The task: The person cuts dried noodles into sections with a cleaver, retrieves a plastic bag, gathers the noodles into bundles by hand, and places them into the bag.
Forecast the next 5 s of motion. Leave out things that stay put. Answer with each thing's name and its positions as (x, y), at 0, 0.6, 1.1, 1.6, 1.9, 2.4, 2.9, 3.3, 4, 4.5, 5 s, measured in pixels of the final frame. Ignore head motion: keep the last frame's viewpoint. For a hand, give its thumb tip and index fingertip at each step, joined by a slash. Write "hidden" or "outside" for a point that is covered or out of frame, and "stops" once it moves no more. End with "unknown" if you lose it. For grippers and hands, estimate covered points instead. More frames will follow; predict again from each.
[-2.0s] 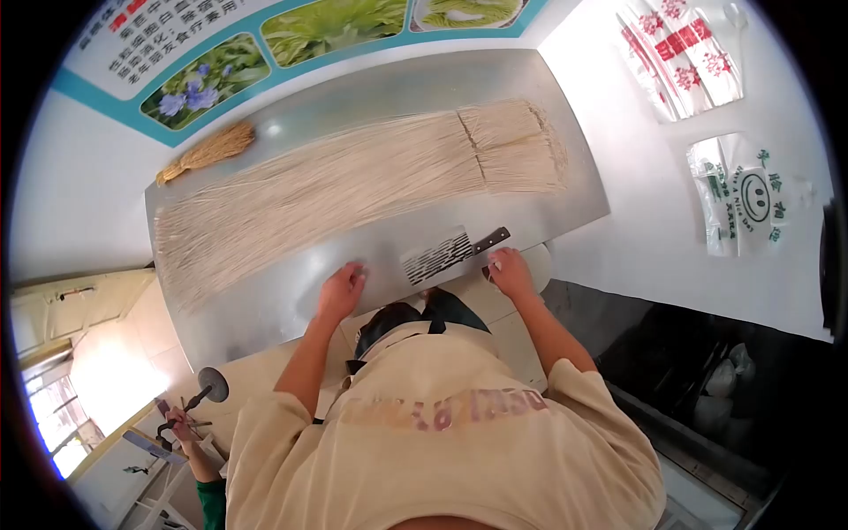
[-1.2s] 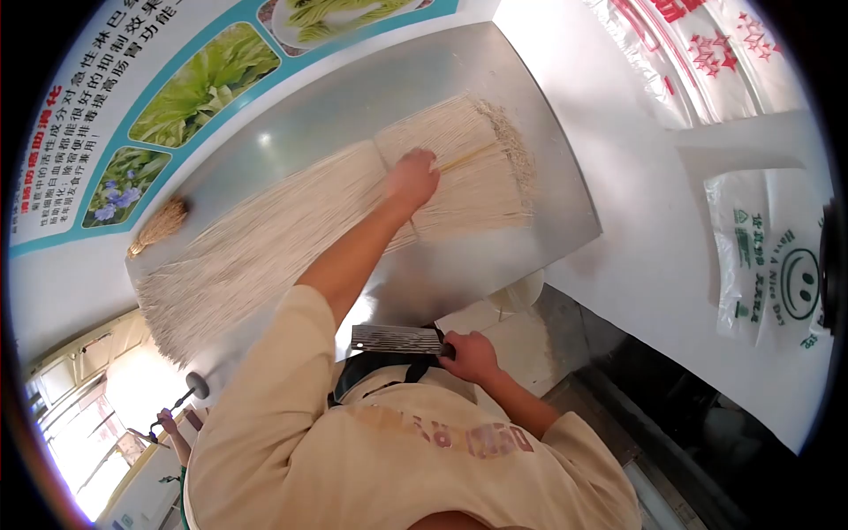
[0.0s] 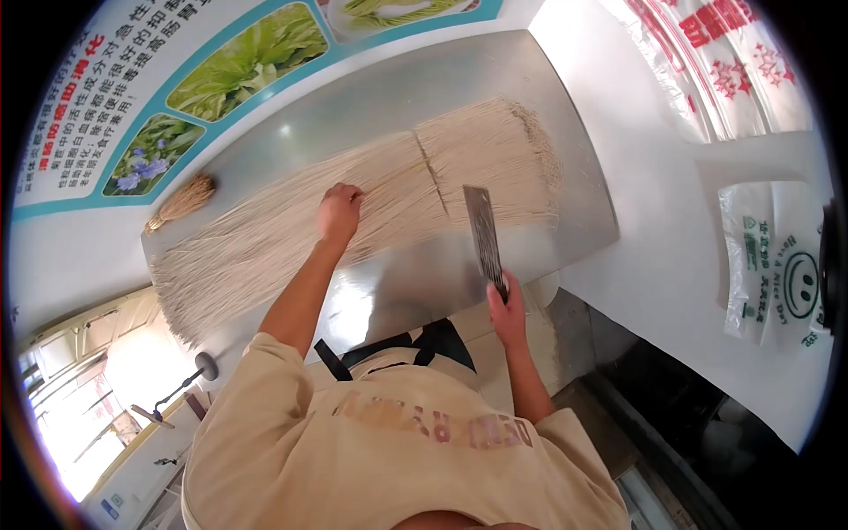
metal cleaver with dark handle: (485, 241) (441, 182) (437, 182) (381, 189) (336, 195) (327, 192) (323, 191) (333, 195) (336, 198) (333, 195) (332, 214)
thin wooden measuring stick: (394, 176) (383, 181) (382, 181) (371, 184) stops
left hand: (363, 196)/(362, 194) (349, 198)/(350, 196) (349, 199)/(348, 195) (305, 174)/(306, 160) (316, 189)/(319, 178) (313, 186)/(317, 183) (313, 184)/(311, 185) (310, 157)/(315, 173) (318, 164)/(320, 168) (314, 160)/(316, 161) (331, 290)/(339, 282)
right hand: (492, 287)/(496, 278) (449, 217)/(454, 213) (440, 222)/(449, 216) (378, 226)/(377, 239) (334, 227)/(338, 231) (327, 222)/(337, 226) (323, 221)/(333, 224) (326, 223)/(336, 229) (330, 223)/(337, 227) (329, 221)/(337, 222) (332, 254)/(341, 253)

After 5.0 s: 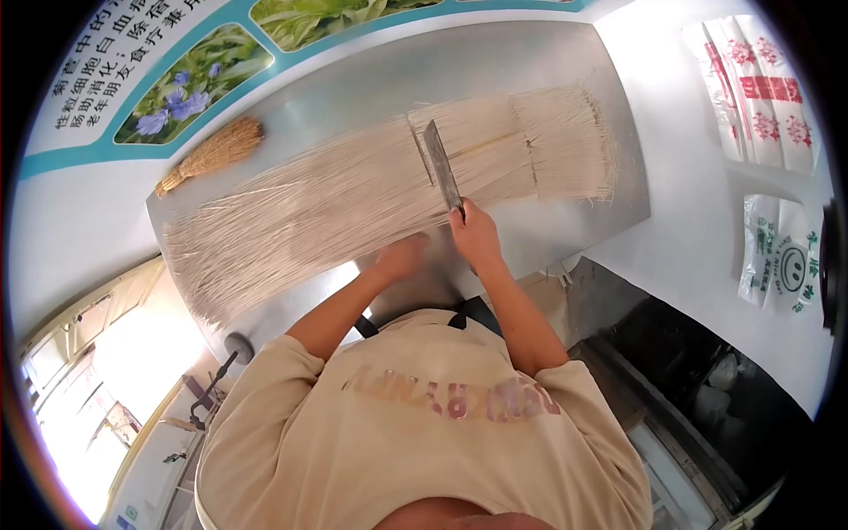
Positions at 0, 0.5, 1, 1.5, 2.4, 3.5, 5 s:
metal cleaver with dark handle: (443, 170) (446, 204) (445, 212) (445, 215) (503, 271) (495, 230) (427, 168)
thin wooden measuring stick: (482, 143) (482, 143) (482, 143) (482, 143) (485, 142) (383, 189) (383, 187)
left hand: (423, 251)/(428, 242) (426, 236)/(424, 213) (437, 159)/(426, 180) (439, 166)/(427, 177) (445, 157)/(445, 154) (341, 204)/(342, 200) (340, 204)/(339, 200)
right hand: (455, 211)/(459, 211) (458, 243)/(462, 237) (452, 244)/(458, 240) (451, 242)/(456, 240) (506, 306)/(511, 302) (499, 257)/(500, 256) (436, 212)/(442, 199)

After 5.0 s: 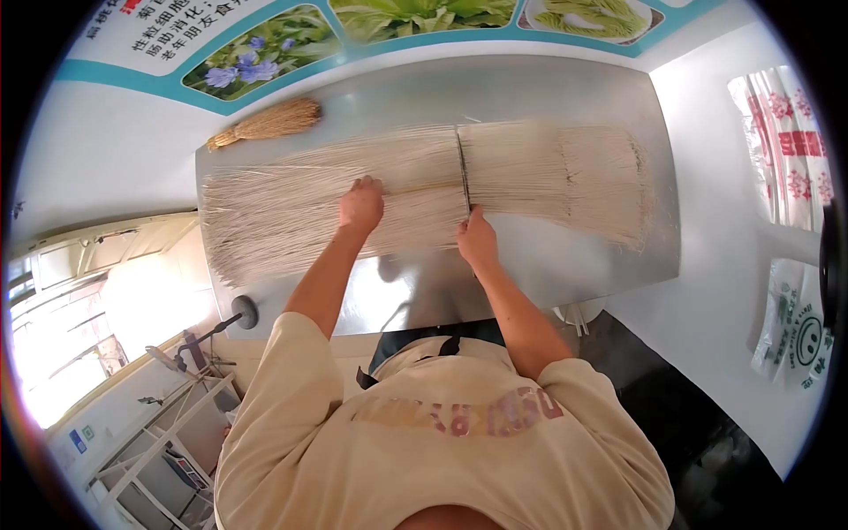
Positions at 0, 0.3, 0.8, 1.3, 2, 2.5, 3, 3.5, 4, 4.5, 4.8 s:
metal cleaver with dark handle: (465, 179) (464, 180) (381, 186) (354, 179) (356, 173) (356, 176) (343, 164) (352, 230) (358, 238) stops
thin wooden measuring stick: (420, 188) (416, 189) (401, 195) stops
left hand: (376, 196)/(376, 193) (373, 190)/(371, 179) (337, 151)/(336, 139) (340, 165)/(341, 159) (348, 140)/(347, 147) (352, 142)/(353, 146) (321, 120)/(322, 125) (349, 278)/(355, 264) (351, 196)/(347, 212) (360, 194)/(355, 208) (349, 194)/(346, 209)
right hand: (465, 223)/(474, 213) (464, 222)/(473, 210) (379, 217)/(378, 231) (353, 206)/(358, 222) (357, 202)/(364, 211) (356, 201)/(362, 206) (339, 198)/(349, 205) (351, 262)/(362, 264) (362, 268)/(370, 270) (364, 265)/(368, 265) (360, 264)/(367, 263)

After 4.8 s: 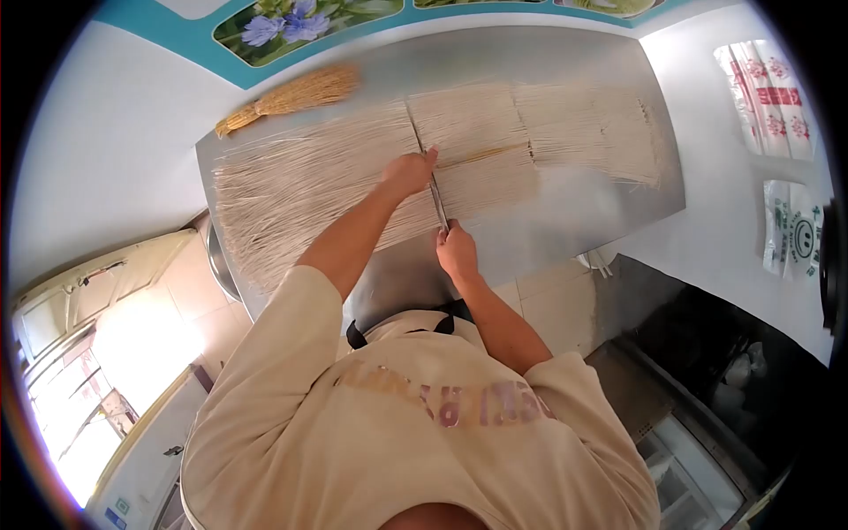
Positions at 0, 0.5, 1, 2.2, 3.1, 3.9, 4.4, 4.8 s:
metal cleaver with dark handle: (437, 201) (510, 265) (507, 253) (427, 162) (357, 180) (310, 173) stops
thin wooden measuring stick: (482, 154) (489, 154) (491, 148) (372, 165) stops
cut section of dried noodles: (474, 148) (474, 148) (474, 148) (466, 127) stops
left hand: (435, 152)/(423, 171) (449, 163)/(449, 160) (448, 157)/(449, 154) (328, 181)/(329, 176) (291, 153)/(293, 141) (292, 175)/(291, 168) (306, 140)/(303, 147) (304, 143)/(301, 154)
right hand: (444, 227)/(448, 226) (509, 294)/(510, 296) (511, 281)/(512, 285) (432, 196)/(438, 195) (357, 217)/(365, 221) (317, 204)/(326, 208) stops

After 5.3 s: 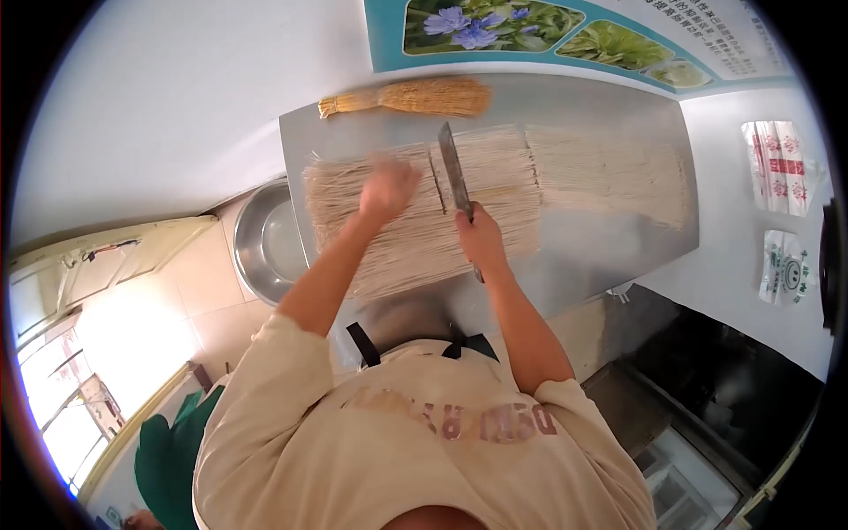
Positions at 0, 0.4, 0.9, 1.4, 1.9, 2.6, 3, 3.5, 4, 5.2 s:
metal cleaver with dark handle: (454, 174) (461, 237) (454, 240) (456, 243) (456, 252) (459, 272) (510, 314) (513, 302) (516, 251) (451, 220)
thin wooden measuring stick: (497, 188) (497, 188) (497, 188) (497, 188) (497, 188) (497, 188) (502, 189) (506, 187) hidden (401, 204)
cut section of dried noodles: (493, 195) (493, 195) (493, 195) (493, 195) (493, 195) (493, 195) (493, 195) (493, 195) (488, 173) (486, 175)
left hand: (419, 175)/(411, 178) (446, 301)/(447, 290) (443, 273)/(440, 261) (449, 198)/(442, 205) (449, 207)/(443, 212) (458, 224)/(446, 231) (469, 191)/(465, 184) (472, 194)/(474, 192) (438, 178)/(437, 170) (367, 229)/(368, 221)
right hand: (460, 211)/(464, 213) (467, 268)/(469, 270) (464, 277)/(466, 277) (461, 274)/(465, 276) (464, 278)/(468, 275) (467, 301)/(470, 299) (514, 346)/(516, 342) (516, 331)/(516, 330) (519, 279)/(521, 283) (454, 252)/(458, 249)

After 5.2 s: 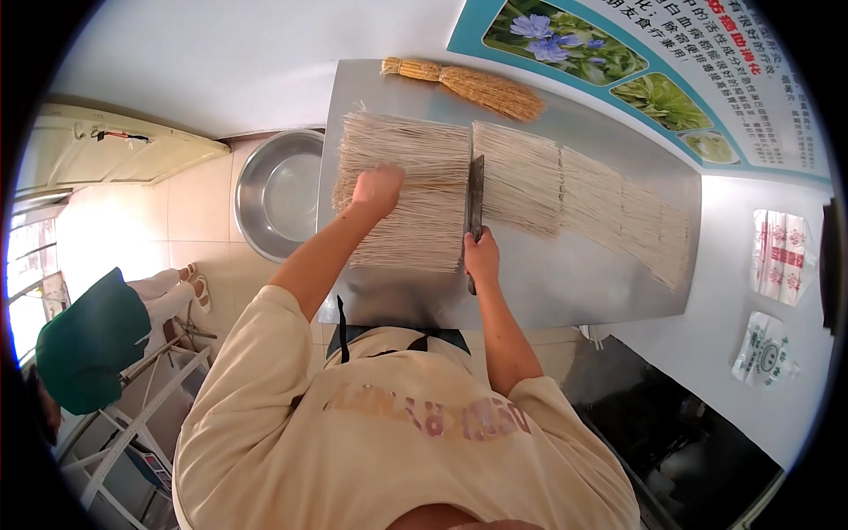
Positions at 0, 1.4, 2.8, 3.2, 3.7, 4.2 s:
metal cleaver with dark handle: (476, 204) (457, 220) (349, 274) (354, 293) (361, 277) (421, 307)
bundle of dried noodles with ragged ends: (404, 193) (386, 202) (371, 208) (374, 210) (376, 209) (370, 203)
left hand: (391, 188)/(395, 180) (406, 217)/(392, 224) (393, 254)/(349, 211) (387, 246)/(347, 209) (374, 235)/(347, 207) (379, 253)/(346, 205)
right hand: (470, 235)/(473, 234) (491, 243)/(498, 242) (399, 306)/(394, 292) (398, 323)/(404, 314) (403, 311)/(411, 303) (457, 324)/(452, 309)

